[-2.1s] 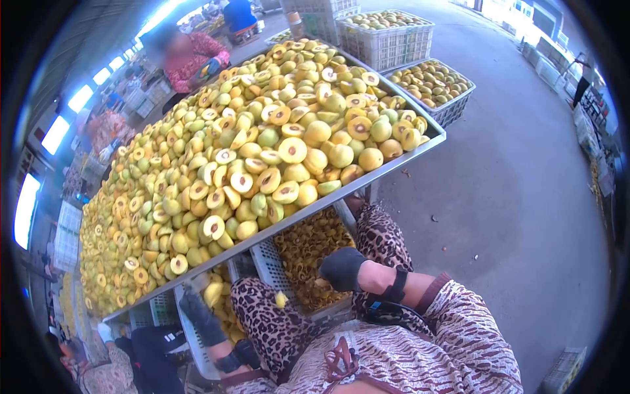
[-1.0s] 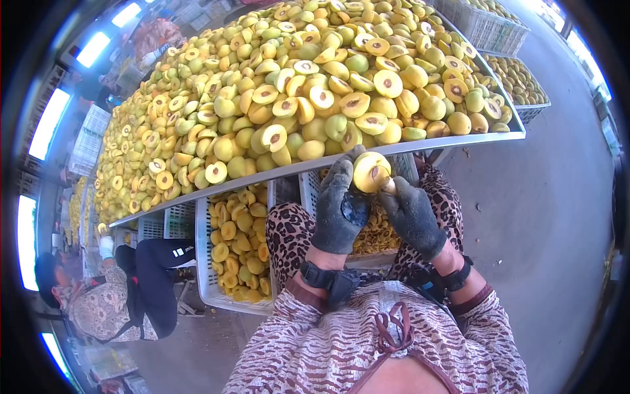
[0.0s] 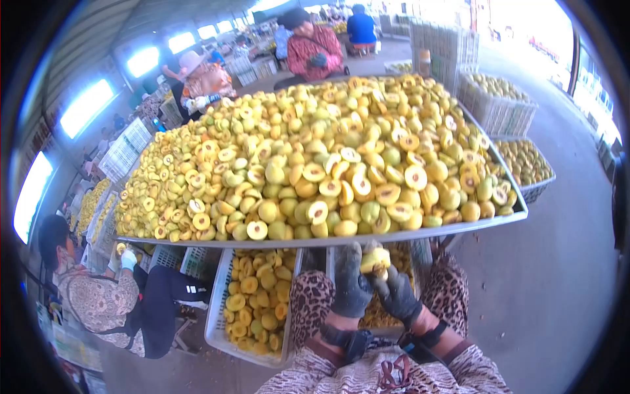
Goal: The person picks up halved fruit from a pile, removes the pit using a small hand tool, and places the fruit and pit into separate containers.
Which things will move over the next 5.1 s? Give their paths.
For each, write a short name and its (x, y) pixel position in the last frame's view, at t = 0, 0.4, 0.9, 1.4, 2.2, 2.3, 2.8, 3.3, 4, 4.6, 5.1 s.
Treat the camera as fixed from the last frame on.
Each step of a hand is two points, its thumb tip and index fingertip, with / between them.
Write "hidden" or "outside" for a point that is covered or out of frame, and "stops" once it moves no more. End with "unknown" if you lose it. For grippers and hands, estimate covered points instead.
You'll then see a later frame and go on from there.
small pitting tool: (381, 273) (378, 278) (372, 293) (374, 303) (379, 300) (379, 299) (381, 298) (394, 267) (386, 274) (372, 272) (381, 274)
yellow peach half: (375, 261) (378, 265) (378, 279) (375, 289) (392, 301) (393, 299) hidden hidden hidden hidden hidden
yellow peach half: (317, 212) (317, 212) (317, 212) (317, 212) (317, 212) (317, 212) (317, 212) (352, 238) (367, 264) (365, 267) (375, 266)
left hand: (351, 249)/(367, 245) (361, 250)/(378, 253) (361, 260)/(377, 265) (350, 270)/(376, 274) (367, 274)/(398, 288) (376, 268)/(399, 284) (260, 244)/(261, 240) (355, 246)/(355, 222) (350, 255)/(366, 240) (343, 258)/(364, 248) (356, 248)/(378, 251)
right hand: (374, 280)/(377, 267) (371, 286)/(365, 291) (365, 299)/(356, 307) (369, 310)/(368, 321) (376, 319)/(359, 306) (380, 317)/(366, 291) (376, 300)/(381, 298) (381, 278)/(384, 268) (385, 288)/(393, 283) (369, 284)/(377, 278) (373, 281)/(377, 265)

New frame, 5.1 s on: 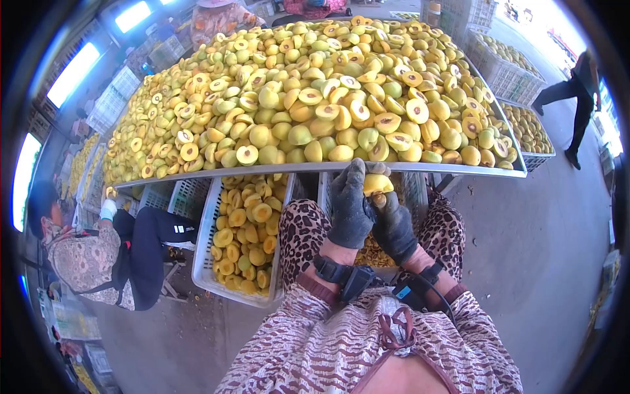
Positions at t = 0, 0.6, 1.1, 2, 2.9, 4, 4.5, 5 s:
small pitting tool: (379, 200) (369, 209) (385, 195) (409, 173) (372, 182) (381, 192) (381, 209) (392, 209)
yellow peach half: (376, 184) (377, 190) (356, 217) hidden hidden hidden hidden hidden
yellow peach half: (327, 111) (327, 111) (327, 111) hidden (359, 162) (381, 175) (382, 192) hidden
left hand: (356, 164)/(379, 170) (364, 160)/(380, 174) (341, 185)/(359, 205) (343, 128)/(347, 112) (336, 150)/(358, 144) (364, 156)/(383, 163) (361, 156)/(382, 175) (244, 224)/(246, 224)
right hand: (371, 208)/(376, 189) (354, 216)/(359, 206) (336, 234)/(331, 220) (394, 187)/(389, 194) (373, 193)/(373, 192) (377, 203)/(377, 193) (386, 212)/(378, 221) (392, 215)/(393, 211)

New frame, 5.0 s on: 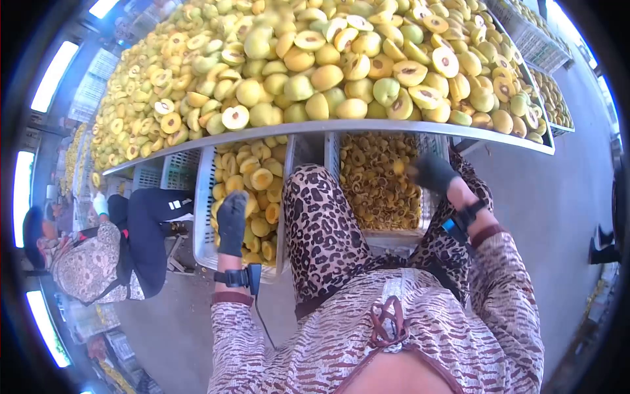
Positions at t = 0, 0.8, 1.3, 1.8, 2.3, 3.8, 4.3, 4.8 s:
small pitting tool: (411, 170) (389, 171) (374, 171) (379, 169) (388, 164) (384, 180) (339, 166) (388, 149)
yellow peach half: hidden hidden hidden (351, 161) (382, 155) hidden hidden hidden
yellow peach half: (235, 117) (235, 117) (235, 117) (235, 117) (235, 117) (242, 109) (318, 145) (371, 136)
left hand: (240, 194)/(244, 192) (292, 217)/(280, 201) (248, 183)/(262, 181) (318, 153)/(343, 138) (360, 143)/(379, 132) (248, 106)/(223, 107) (290, 146)/(305, 119) (335, 127)/(356, 105)
right hand: (411, 178)/(412, 172) (358, 178)/(358, 168) (371, 194)/(365, 177) (401, 192)/(405, 186) (383, 184)/(385, 176) (376, 185)/(381, 180) (341, 187)/(346, 174) (385, 165)/(392, 169)

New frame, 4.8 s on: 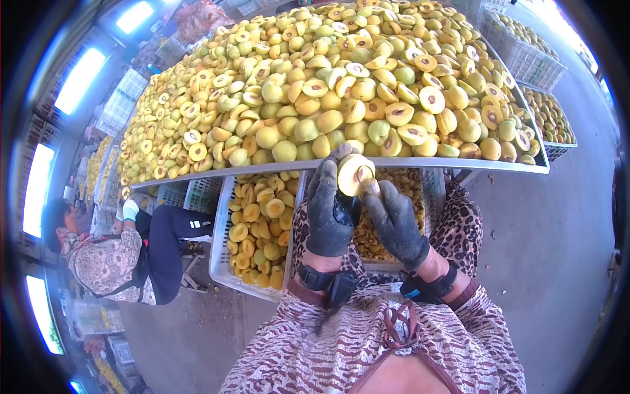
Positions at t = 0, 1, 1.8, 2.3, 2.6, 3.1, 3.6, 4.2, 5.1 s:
small pitting tool: (369, 184) (354, 196) (337, 209) (339, 219) (335, 234) (303, 233) (387, 200) (398, 195) (384, 201)
yellow peach half: (354, 174) (334, 190) (311, 199) (314, 215) (307, 228) (217, 231) hidden hidden hidden
left hand: (325, 168)/(344, 150) (314, 177)/(335, 172) (282, 185)/(313, 181) (292, 185)/(321, 194) (298, 185)/(324, 205) (199, 227)/(216, 214) (284, 203)/(281, 195) (260, 172)/(249, 160) (285, 175)/(284, 168)
right hand: (366, 197)/(374, 201) (349, 207)/(360, 200) (331, 223)/(342, 217) (338, 224)/(336, 234) (335, 239)/(335, 248) (299, 253)/(316, 255) (384, 207)/(389, 219) (398, 205)/(398, 212) (383, 212)/(387, 214)

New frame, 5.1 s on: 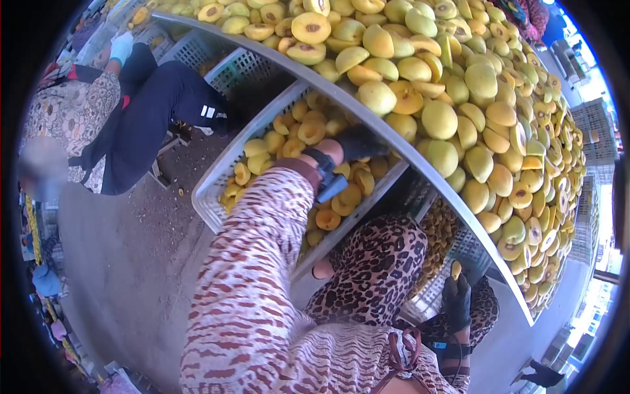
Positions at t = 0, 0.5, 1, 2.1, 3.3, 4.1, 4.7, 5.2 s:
small pitting tool: (456, 270) (447, 274) (457, 275) (486, 314) (451, 308) (461, 304) (455, 290) (454, 282)
yellow peach half: hidden hidden hidden (523, 256) (479, 327) hidden hidden hidden
left hand: (385, 151)/(382, 137) (370, 165)/(370, 139) (365, 190)/(368, 165) (528, 255)/(530, 243) (499, 304)/(488, 313) (388, 165)/(385, 152) (390, 158)/(385, 135) (396, 178)/(394, 157)
right hand: (449, 279)/(448, 282) (440, 285)/(438, 285) (450, 284)/(449, 288) (480, 320)/(475, 320) (433, 315)/(433, 308) (443, 311)/(441, 309) (440, 294)/(438, 294) (441, 288)/(439, 287)

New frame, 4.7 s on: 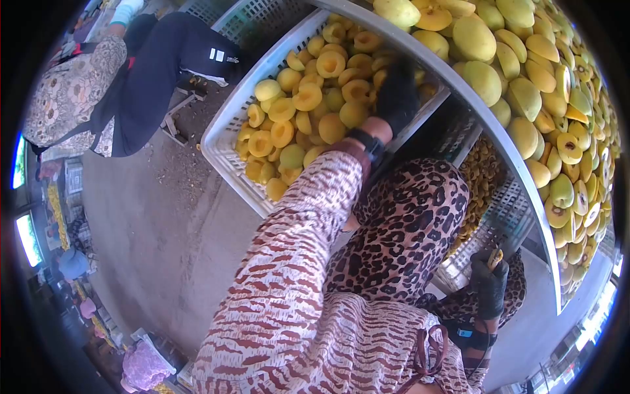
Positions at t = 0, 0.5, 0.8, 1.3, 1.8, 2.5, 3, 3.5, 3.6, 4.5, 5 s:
small pitting tool: (495, 258) (495, 247) (474, 247) (498, 259) (526, 268) (503, 273) (496, 278) (488, 284) (487, 272) (520, 267) (517, 258)
yellow peach half: hidden hidden hidden hidden (543, 261) (535, 282) (520, 336) (409, 97) (387, 78) hidden hidden
yellow peach half: hidden (565, 83) (565, 83) (565, 83) (565, 83) (565, 83) (565, 83) (565, 83) (565, 83) (587, 178) (536, 262)
left hand: (423, 93)/(415, 67) (431, 117)/(427, 93) (399, 80)/(396, 72) (554, 47)/(544, 33) (557, 256)/(549, 236) (552, 265)/(544, 261) (549, 321)/(531, 320) (407, 84)/(415, 76) (385, 72)/(381, 61) (596, 184)/(594, 163) (551, 257)/(547, 245)
right hand: (478, 261)/(475, 260) (481, 253)/(479, 251) (467, 252)/(469, 253) (489, 264)/(490, 264) (511, 281)/(513, 273) (492, 275)/(488, 273) (463, 316)/(470, 289) (464, 305)/(464, 296) (467, 292)/(465, 285) (512, 269)/(511, 271) (507, 265)/(502, 262)

